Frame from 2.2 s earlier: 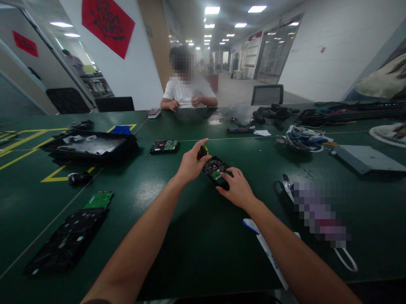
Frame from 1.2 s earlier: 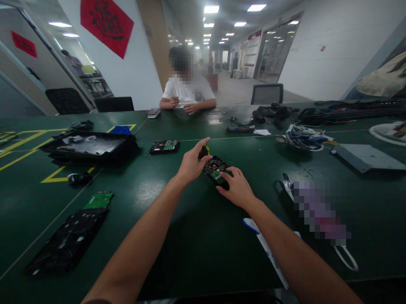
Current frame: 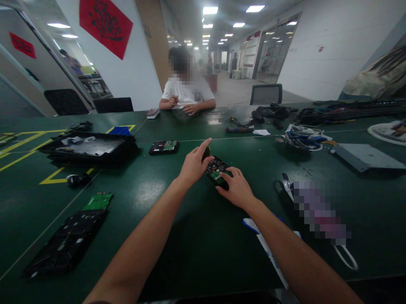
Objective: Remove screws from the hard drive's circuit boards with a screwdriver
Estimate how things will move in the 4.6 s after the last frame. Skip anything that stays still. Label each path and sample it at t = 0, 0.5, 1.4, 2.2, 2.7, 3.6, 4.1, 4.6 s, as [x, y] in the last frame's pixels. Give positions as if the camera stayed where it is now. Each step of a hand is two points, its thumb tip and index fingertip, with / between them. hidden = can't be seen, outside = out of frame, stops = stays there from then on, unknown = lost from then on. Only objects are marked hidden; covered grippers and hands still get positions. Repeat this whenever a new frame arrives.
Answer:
left hand: [212, 157]/[211, 138] [215, 153]/[216, 142] [203, 142]/[202, 144] [204, 142]/[203, 145] [205, 143]/[205, 146] [209, 144]/[208, 147] [212, 143]/[214, 146] [209, 144]/[210, 146]

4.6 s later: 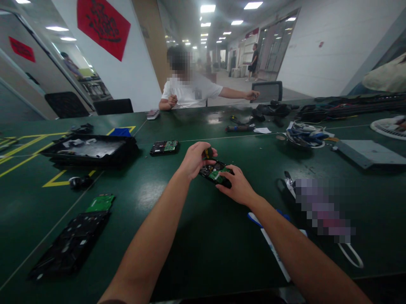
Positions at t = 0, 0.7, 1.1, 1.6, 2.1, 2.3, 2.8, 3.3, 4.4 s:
right hand: [219, 185]/[219, 174] [226, 173]/[223, 171] [226, 173]/[224, 169] [223, 177]/[226, 168] [220, 186]/[225, 169] [220, 187]/[225, 169] [218, 185]/[225, 169] [220, 179]/[224, 169] [224, 175]/[224, 169]

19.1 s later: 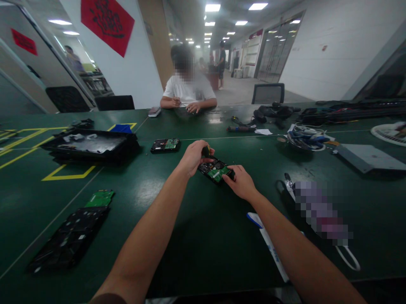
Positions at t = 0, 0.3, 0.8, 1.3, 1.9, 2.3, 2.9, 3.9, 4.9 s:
right hand: [224, 175]/[227, 167] [224, 175]/[227, 167] [224, 175]/[228, 167] [224, 175]/[228, 167] [224, 175]/[227, 167] [224, 175]/[226, 167] [219, 183]/[224, 170] [218, 183]/[224, 168] [220, 180]/[224, 168]

